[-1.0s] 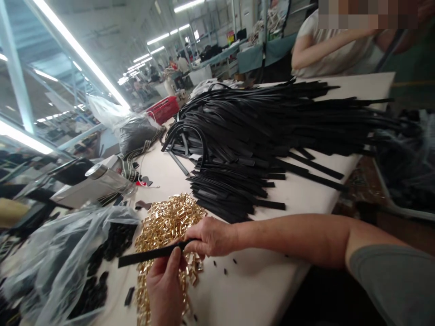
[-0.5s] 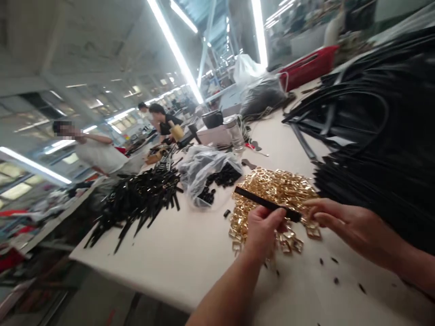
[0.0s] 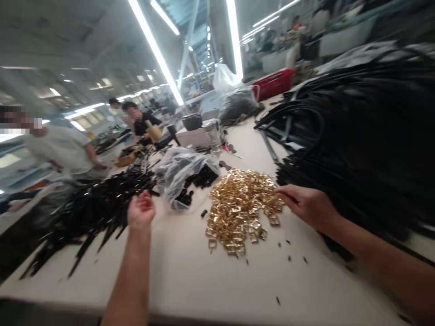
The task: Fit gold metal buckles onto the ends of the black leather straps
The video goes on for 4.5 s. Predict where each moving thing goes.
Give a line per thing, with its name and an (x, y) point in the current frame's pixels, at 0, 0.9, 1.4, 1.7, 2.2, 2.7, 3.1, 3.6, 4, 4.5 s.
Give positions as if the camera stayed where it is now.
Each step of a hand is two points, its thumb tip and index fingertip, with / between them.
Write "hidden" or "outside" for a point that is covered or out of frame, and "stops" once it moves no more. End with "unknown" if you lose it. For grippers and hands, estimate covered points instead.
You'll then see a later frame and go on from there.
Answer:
short black leather strap: hidden hidden hidden (269, 211) (273, 217) (269, 220) (269, 223) (273, 215) (273, 221) (268, 225)
left hand: (142, 197)/(145, 197) (264, 222)/(262, 218) (266, 224)/(265, 221) (258, 215)/(259, 212) (260, 216)/(255, 213) (261, 219)/(256, 209) (266, 225)/(267, 224) (251, 218)/(254, 230) (259, 217)/(261, 228) (262, 219)/(263, 229)
right hand: (282, 195)/(278, 193) (300, 197)/(306, 194) (306, 193)/(305, 195) (278, 212)/(275, 214) (269, 222)/(266, 214) (271, 223)/(270, 221) (271, 225)/(271, 224) (275, 219)/(273, 214) (269, 224)/(265, 216) (272, 226)/(272, 227)

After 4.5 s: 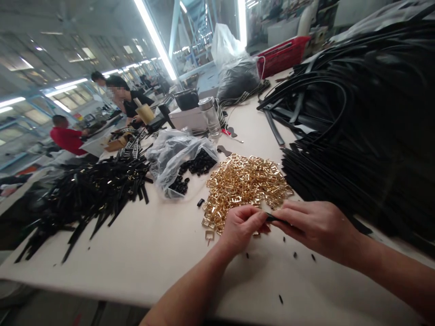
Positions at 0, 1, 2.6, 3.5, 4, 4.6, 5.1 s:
short black leather strap: (273, 218) (276, 205) (274, 208) hidden hidden (281, 199) (281, 198)
small black keeper loop: hidden (185, 181) (268, 206) hidden hidden hidden hidden
left hand: (268, 213)/(266, 222) (181, 192)/(187, 192) (267, 205)/(260, 201) unknown
right hand: (277, 221)/(277, 220) (285, 201)/(293, 210) (278, 209)/(287, 213) (284, 227)/(283, 224) unknown

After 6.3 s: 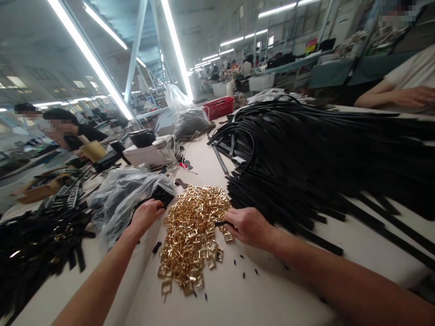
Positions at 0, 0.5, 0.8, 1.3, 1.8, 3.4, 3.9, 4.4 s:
short black leather strap: (224, 224) (227, 215) (235, 203) (233, 211) (233, 211) (231, 215) (224, 214) (215, 213)
left hand: (166, 209)/(167, 207) (162, 209)/(162, 209) (158, 213)/(159, 211) (154, 217)/(159, 211) (153, 220)/(157, 217) (189, 247)/(188, 245) unknown
right hand: (229, 224)/(233, 226) (231, 215)/(235, 217) (237, 206)/(241, 209) (235, 211)/(239, 213) (234, 212)/(238, 213) (235, 218)/(237, 217) (227, 215)/(233, 213) (218, 221)/(220, 220)

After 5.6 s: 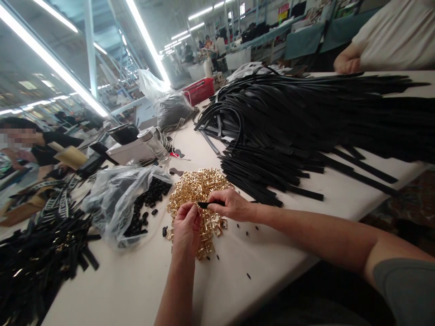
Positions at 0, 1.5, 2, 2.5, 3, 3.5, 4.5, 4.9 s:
short black leather strap: (211, 204) (205, 209) (208, 210) (202, 208) (205, 209) (206, 209) (211, 214) (216, 213)
gold metal buckle: hidden hidden hidden (203, 208) (210, 209) (209, 208) (213, 210) (216, 211)
left hand: (197, 205)/(192, 205) (206, 208)/(200, 208) (206, 209)/(203, 210) (202, 206)/(196, 206) (207, 209)/(203, 207) (207, 209)/(203, 208) (211, 213)/(207, 207) (216, 213)/(214, 217)
right hand: (209, 206)/(210, 208) (209, 213)/(212, 217) (211, 212)/(218, 215) (215, 209)/(211, 209) (215, 208)/(215, 211) (214, 211)/(215, 211) (212, 204)/(222, 208) (213, 195)/(215, 197)

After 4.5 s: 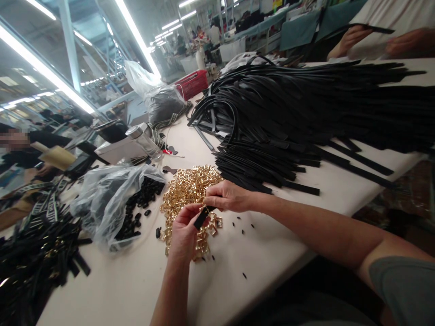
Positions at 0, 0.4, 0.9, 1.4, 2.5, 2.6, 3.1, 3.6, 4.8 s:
short black leather strap: (204, 215) (209, 213) (196, 201) (192, 186) (188, 179) (187, 180) (189, 182) (189, 183) (190, 192)
gold metal buckle: (206, 210) (209, 211) (196, 205) (201, 203) hidden hidden hidden hidden hidden
small black keeper loop: hidden hidden hidden hidden (147, 212) (148, 213) (174, 205) (195, 198) (201, 201)
left hand: (204, 213)/(200, 207) (209, 213)/(207, 216) (195, 208)/(194, 206) (205, 208)/(206, 207) (147, 215)/(149, 214) (148, 215)/(148, 215) (180, 208)/(175, 211) (194, 202)/(193, 204) (201, 207)/(196, 200)
right hand: (204, 203)/(216, 207) (206, 194)/(208, 196) (200, 212)/(196, 204) (199, 207)/(193, 207) (201, 194)/(208, 199) (201, 195)/(208, 199) (201, 197)/(208, 201) (201, 197)/(207, 203) (204, 206)/(206, 211)

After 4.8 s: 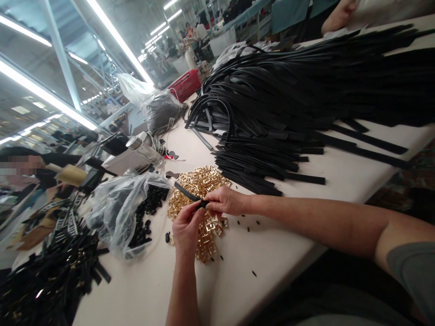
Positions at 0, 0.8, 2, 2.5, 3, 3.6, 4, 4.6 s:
short black leather strap: (192, 196) (183, 207) (188, 203) (164, 212) hidden hidden hidden hidden
left hand: (203, 209)/(199, 203) (193, 205)/(196, 203) (196, 204)/(207, 196) (181, 207)/(185, 212) (110, 241)/(105, 239) (191, 216)/(191, 209) (194, 216)/(194, 210) (195, 214)/(193, 210)
right hand: (206, 208)/(210, 213) (209, 212)/(210, 217) (207, 209)/(207, 206) (208, 193)/(209, 193) (232, 162)/(235, 160) (238, 160)/(238, 159) (238, 156)/(240, 159) (212, 198)/(211, 202)

